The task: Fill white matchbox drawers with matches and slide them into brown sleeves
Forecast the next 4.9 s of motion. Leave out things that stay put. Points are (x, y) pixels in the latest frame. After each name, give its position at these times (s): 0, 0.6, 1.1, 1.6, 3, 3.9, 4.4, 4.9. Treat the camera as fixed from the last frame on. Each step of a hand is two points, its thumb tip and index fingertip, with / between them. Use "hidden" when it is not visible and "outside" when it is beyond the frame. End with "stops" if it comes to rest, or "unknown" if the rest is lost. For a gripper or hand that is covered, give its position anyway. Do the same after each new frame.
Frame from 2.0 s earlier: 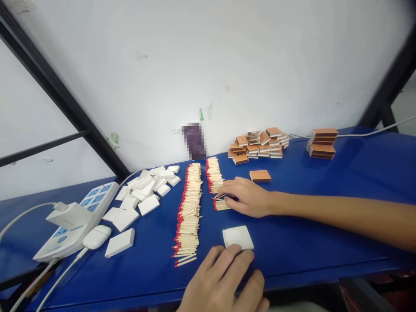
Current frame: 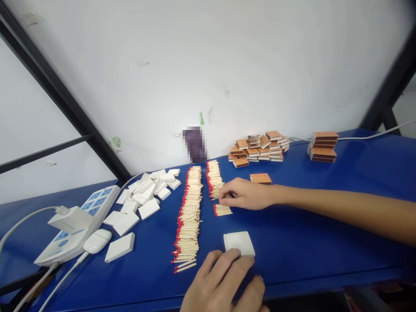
small bunch of red-tipped matches: (222, 210) (221, 210) (222, 212) (225, 211) (226, 209) (231, 227) (236, 236) (236, 236)
right hand: (222, 203)/(226, 209) (226, 219)/(225, 208) (227, 219)/(230, 215) (232, 219)/(232, 213) (231, 215)/(235, 211) (243, 231)/(247, 227) (229, 232)/(242, 229) (223, 223)/(239, 227)

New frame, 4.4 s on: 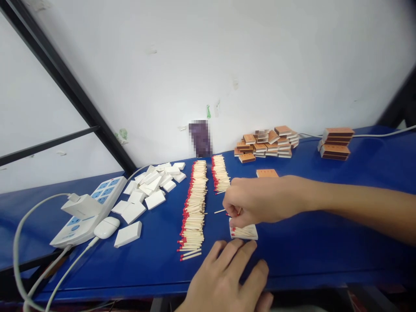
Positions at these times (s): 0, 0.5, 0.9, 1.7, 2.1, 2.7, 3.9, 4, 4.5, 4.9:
left hand: (269, 288)/(264, 264) (270, 288)/(264, 264) (255, 274)/(258, 259) (256, 272)/(256, 255) (257, 273)/(256, 254) (256, 274)/(257, 253) (256, 274)/(257, 256) (255, 274)/(258, 256) (256, 274)/(257, 256) (257, 273)/(259, 250)
right hand: (235, 224)/(248, 221) (229, 215)/(245, 220) (256, 222)/(249, 221) (241, 228)/(249, 237) (222, 213)/(222, 209) (243, 205)/(221, 206) (259, 210)/(263, 216) (259, 214)/(264, 216) (240, 207)/(247, 209) (235, 213)/(238, 206)

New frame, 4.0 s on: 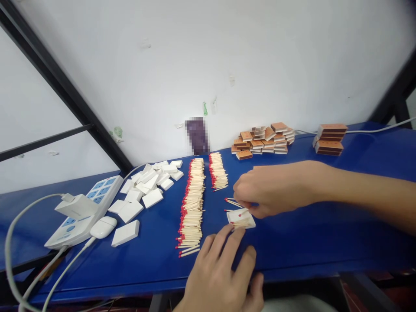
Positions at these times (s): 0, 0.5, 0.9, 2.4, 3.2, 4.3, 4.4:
white matchbox drawer: (241, 218) (241, 218) (241, 218) (241, 218) (240, 220) (230, 196) (231, 197)
small bunch of red-tipped matches: (240, 223) (240, 223) (240, 223) (240, 223) (240, 223) (230, 200) (230, 200)
right hand: (255, 209)/(261, 212) (237, 203)/(243, 205) (232, 210)/(235, 202) (248, 219)/(254, 223) (254, 218)/(250, 215) (246, 192)/(234, 193) (246, 192)/(235, 194)

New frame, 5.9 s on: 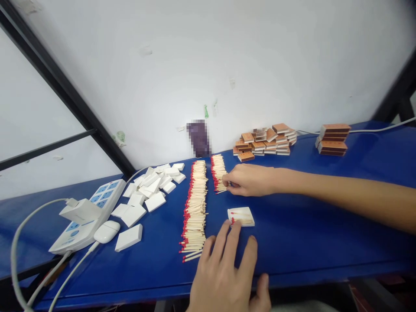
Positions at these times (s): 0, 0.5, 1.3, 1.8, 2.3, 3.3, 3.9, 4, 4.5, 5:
white matchbox drawer: (240, 217) (242, 215) (241, 218) (239, 223) (239, 226) stops
small bunch of red-tipped matches: (240, 221) (243, 219) (242, 221) (239, 224) (240, 230) stops
left hand: (261, 269)/(255, 239) (261, 269)/(255, 243) (260, 273)/(255, 247) (260, 275)/(256, 256) (201, 171)/(203, 179) (211, 204)/(218, 198) (220, 217)/(220, 197) (221, 219)/(221, 197) (222, 224)/(223, 199) (221, 224)/(225, 198)
right hand: (232, 189)/(232, 191) (250, 214)/(243, 211) (241, 196)/(233, 195) (233, 202)/(236, 205) (232, 200)/(231, 202) (233, 198)/(227, 198) (231, 199)/(224, 198) (231, 199)/(223, 198) (231, 198)/(222, 197) (233, 197)/(226, 197)

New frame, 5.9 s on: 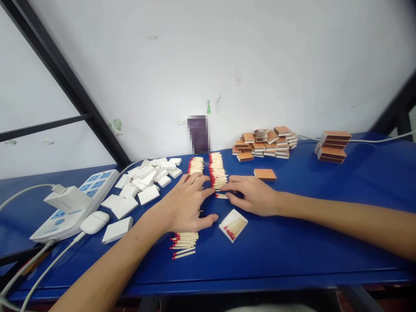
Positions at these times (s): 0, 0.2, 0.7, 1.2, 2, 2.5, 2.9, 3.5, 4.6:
left hand: (217, 218)/(216, 194) (216, 218)/(216, 194) (217, 215)/(218, 191) (217, 216)/(217, 193) (217, 212)/(220, 192) (183, 166)/(182, 163) (186, 178)/(186, 173) (180, 179)/(185, 172) (180, 180)/(185, 173)
right hand: (228, 195)/(219, 193) (227, 197)/(221, 200) (229, 194)/(220, 192) (229, 193)/(218, 188) (228, 195)/(219, 192) (230, 196)/(219, 193) (229, 195)/(221, 194) (226, 199)/(220, 202) (227, 194)/(221, 196)

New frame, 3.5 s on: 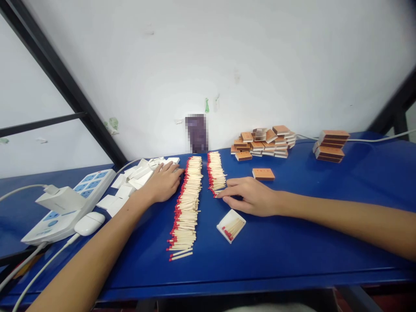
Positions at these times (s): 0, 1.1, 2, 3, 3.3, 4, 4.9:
right hand: (225, 199)/(218, 202) (226, 194)/(219, 196) (223, 193)/(218, 196) (225, 194)/(215, 192) (225, 193)/(219, 195) stops

